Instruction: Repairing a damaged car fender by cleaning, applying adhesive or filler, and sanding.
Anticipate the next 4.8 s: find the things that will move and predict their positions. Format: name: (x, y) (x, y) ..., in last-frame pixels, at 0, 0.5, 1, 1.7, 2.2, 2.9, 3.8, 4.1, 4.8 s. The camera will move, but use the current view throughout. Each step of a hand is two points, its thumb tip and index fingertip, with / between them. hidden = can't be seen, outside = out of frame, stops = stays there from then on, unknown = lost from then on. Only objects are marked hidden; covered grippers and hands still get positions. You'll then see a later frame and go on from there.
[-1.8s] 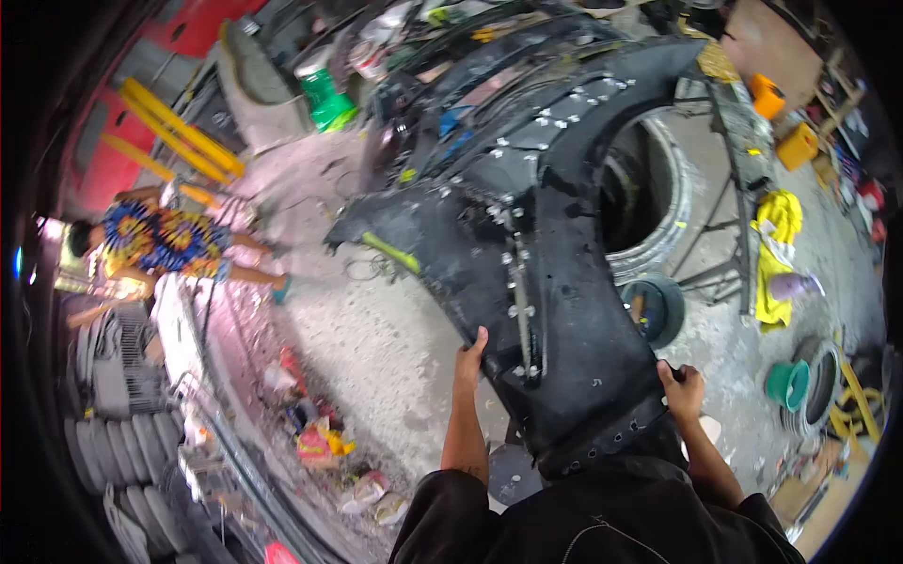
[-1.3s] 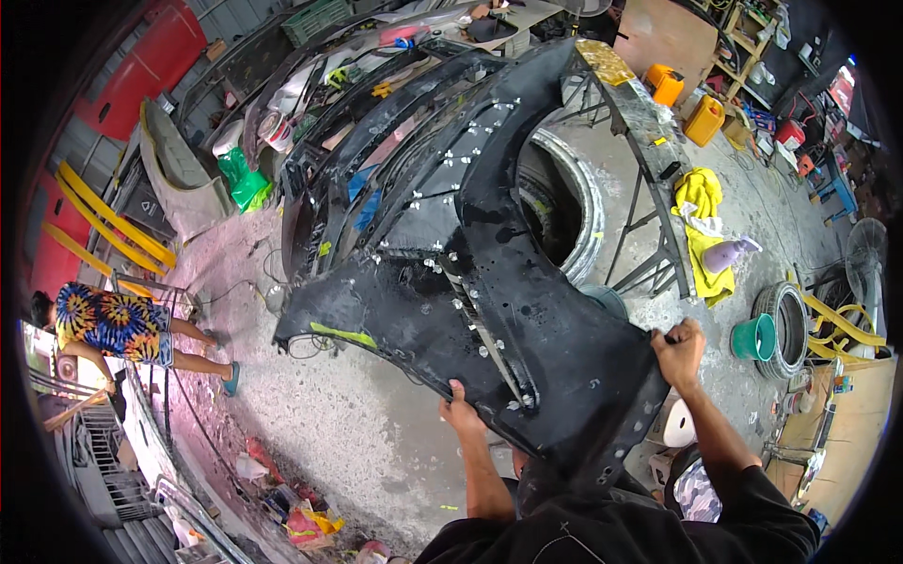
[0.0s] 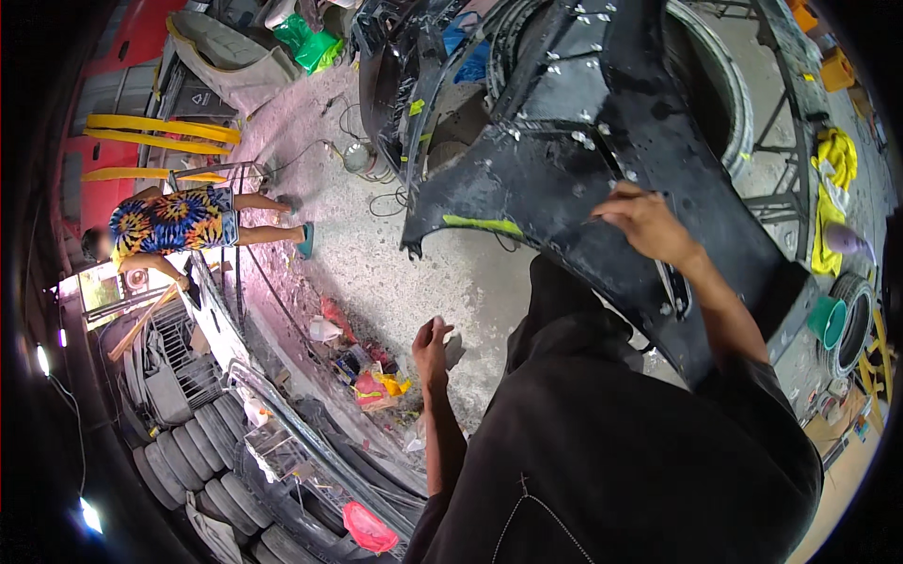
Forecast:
black car fender: (614, 162) (614, 162) (633, 150) (635, 147) (635, 139) (658, 121) (662, 170) stops
small dark scraping tool: hidden (536, 186) (490, 188) (460, 187) (459, 190) (445, 158) (446, 143) (441, 152) (444, 142)
left hand: (439, 320)/(442, 320) (425, 258)/(392, 256) (418, 189)/(421, 192) (433, 204)/(421, 182) (439, 203)/(416, 183) (447, 200)/(425, 177) stops
right hand: (611, 216)/(602, 210) (527, 189)/(528, 184) (475, 198)/(473, 191) (442, 190)/(444, 184) (438, 201)/(451, 194) (442, 181)/(466, 173) (443, 175)/(458, 167) (441, 179)/(457, 172) (449, 174)/(460, 158)

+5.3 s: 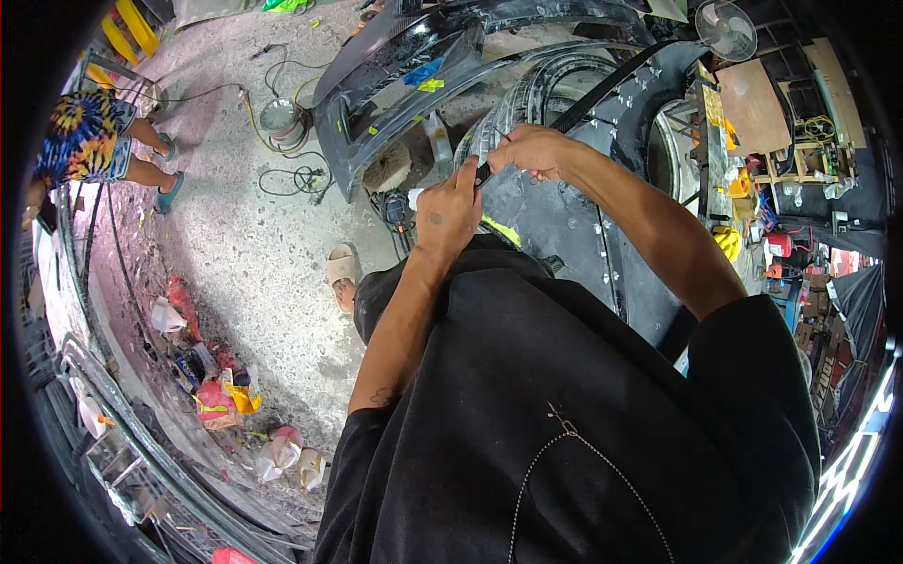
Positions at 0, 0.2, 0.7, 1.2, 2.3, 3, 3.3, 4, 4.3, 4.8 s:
black car fender: (593, 226) (593, 226) (593, 226) (592, 226) (611, 192) (607, 198) stops
small dark scraping tool: (504, 137) (500, 140) (505, 136) (505, 137) (476, 181) (480, 195) (490, 180) (493, 182) (491, 177) (483, 192)
left hand: (476, 191)/(475, 157) (476, 193)/(474, 157) (475, 191)/(472, 159) (476, 193)/(473, 160) (455, 195)/(459, 170) (447, 199)/(445, 167) (449, 198)/(443, 165) (444, 201)/(450, 176) (443, 200)/(450, 179) (441, 204)/(441, 175)
right hand: (494, 168)/(512, 162) (488, 168)/(504, 166) (493, 166)/(511, 162) (494, 167)/(514, 162) (485, 193)/(481, 179) (481, 201)/(463, 202) (485, 181)/(468, 180) (485, 180)/(469, 180) (477, 181)/(467, 184) (471, 186)/(461, 186)

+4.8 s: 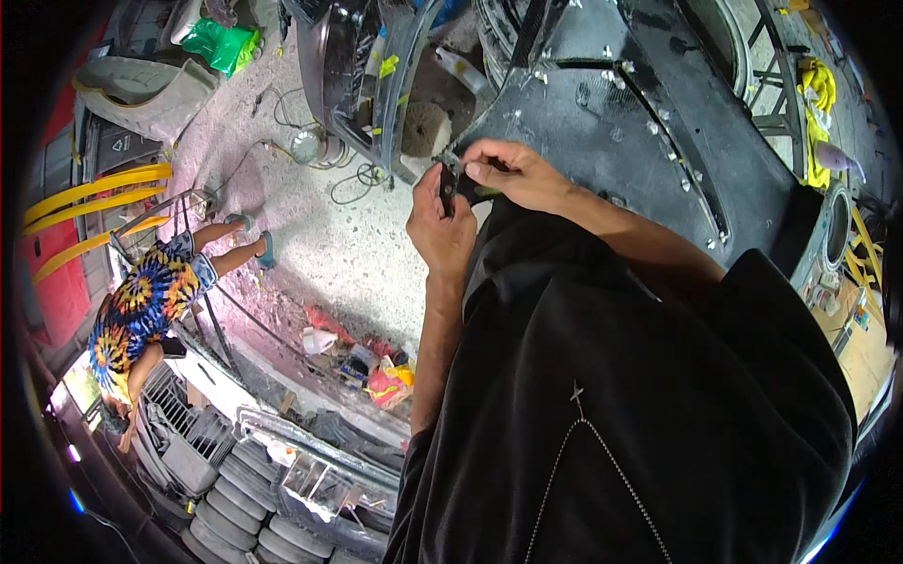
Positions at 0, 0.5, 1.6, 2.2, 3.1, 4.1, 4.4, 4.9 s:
small dark scraping tool: (487, 165) (469, 152) (451, 138) (493, 164) (452, 154) (473, 153) stops
right hand: (468, 170)/(462, 171) (463, 167)/(466, 166) (445, 157)/(464, 144) (487, 168)/(474, 161) (456, 166)/(459, 169) (458, 165)/(453, 163) stops

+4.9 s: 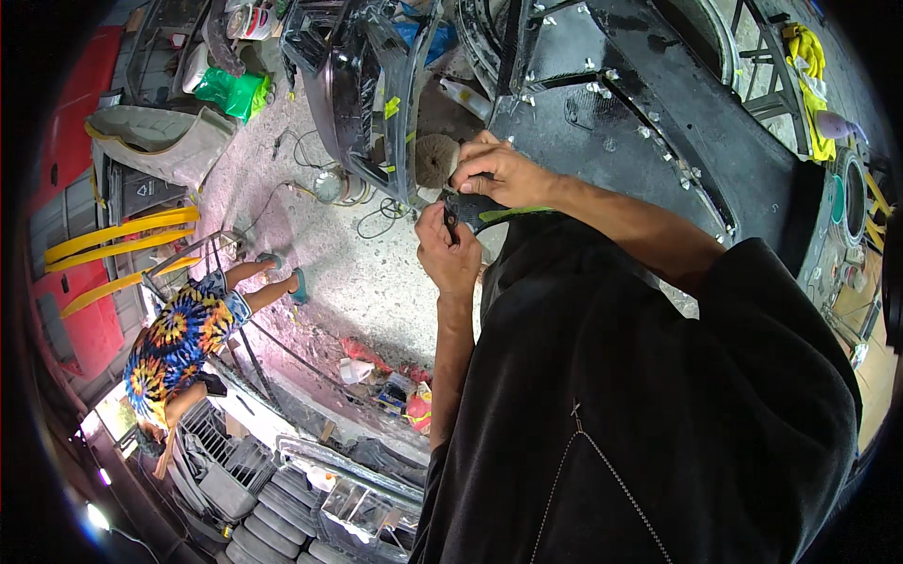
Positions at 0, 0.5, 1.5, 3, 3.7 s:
black car fender: (628, 99) (621, 97) (633, 139) (635, 138) (629, 126)
small dark scraping tool: (477, 178) (479, 183) (475, 177) (468, 183) (549, 221)
left hand: (457, 220)/(437, 202) (453, 216)/(425, 188) (454, 212)/(424, 170) (456, 214)/(433, 169) (453, 174)/(448, 171)
right hand: (461, 191)/(458, 190) (488, 195)/(484, 186) (464, 194)/(459, 188) (452, 190)/(458, 191) (535, 224)/(536, 221)

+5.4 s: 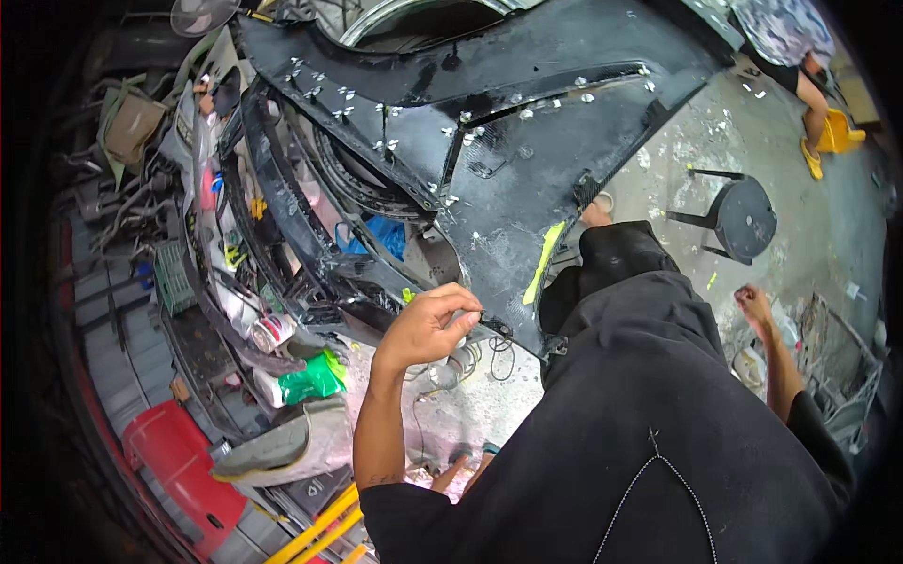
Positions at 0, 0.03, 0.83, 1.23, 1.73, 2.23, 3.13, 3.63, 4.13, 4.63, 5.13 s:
black car fender: (494, 124) (496, 125) (506, 123) (504, 128) (513, 127) (511, 124) (505, 119) (510, 122) stops
small dark scraping tool: hidden hidden (710, 330) (725, 298) (713, 347) (546, 329) (559, 302) (693, 378) (730, 311) (667, 393) (634, 420)
white cloth: hidden hidden (420, 338) (424, 337) (464, 350) (464, 346) (469, 326) (460, 338) (462, 333) (451, 321) (439, 306)
left hand: (472, 315)/(478, 308) (472, 316)/(478, 310) (464, 305)/(470, 301) (469, 311)/(474, 306) (504, 321)/(503, 307) (498, 309)/(511, 299) (502, 297)/(513, 279) (494, 309)/(500, 293) (468, 316)/(477, 287) (472, 301)/(468, 278) (494, 312)/(496, 307)
right hand: (739, 292)/(738, 294) (736, 306)/(735, 308) (703, 332)/(703, 333) (717, 298)/(716, 299) (712, 347)/(710, 338) (568, 341)/(548, 325) (559, 306)/(560, 300) (694, 382)/(691, 381) (730, 316)/(729, 311) (666, 397)/(666, 393) (629, 428)/(632, 422)

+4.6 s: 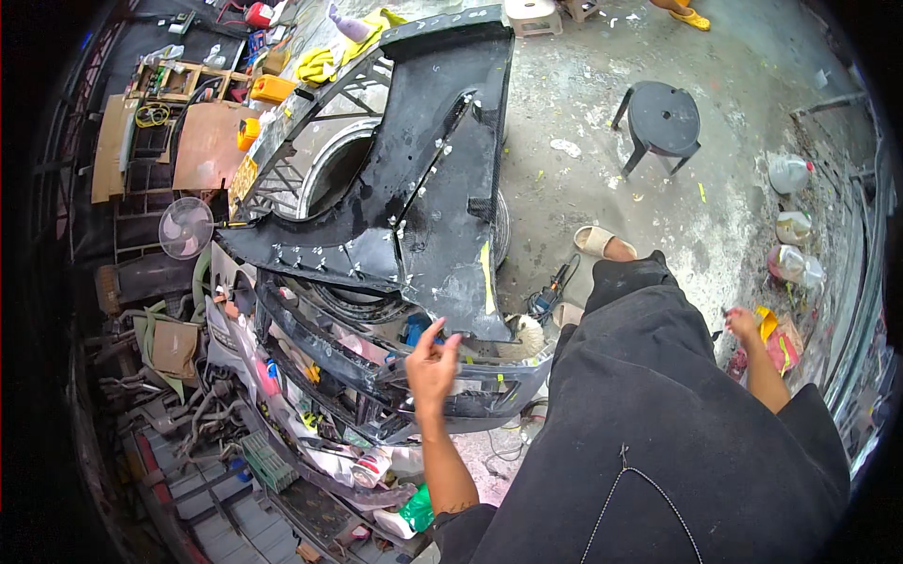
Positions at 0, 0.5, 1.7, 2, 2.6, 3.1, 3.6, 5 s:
black car fender: (423, 204) (422, 208) (422, 197) (421, 197) (421, 203) (416, 203) (406, 213) (434, 218)
small dark scraping tool: (727, 313) (711, 359) (537, 314) (532, 313) (539, 312) (660, 258) hidden hidden
white cloth: (454, 362) (433, 353) (543, 353) (543, 354) (547, 367) (531, 398) (518, 363) hidden
left hand: (454, 338)/(444, 324) (476, 337)/(474, 332) (506, 317)/(533, 313) (506, 319)/(531, 311) (534, 336)/(540, 323) (517, 377)/(522, 369) (482, 359)/(500, 340) (504, 343)/(521, 353)
right hand: (729, 317)/(726, 314) (710, 368)/(711, 362) (534, 306)/(533, 309) (536, 317)/(534, 319) (537, 335)/(541, 329) (668, 268)/(653, 251) (470, 235)/(461, 234) (501, 268)/(508, 267)

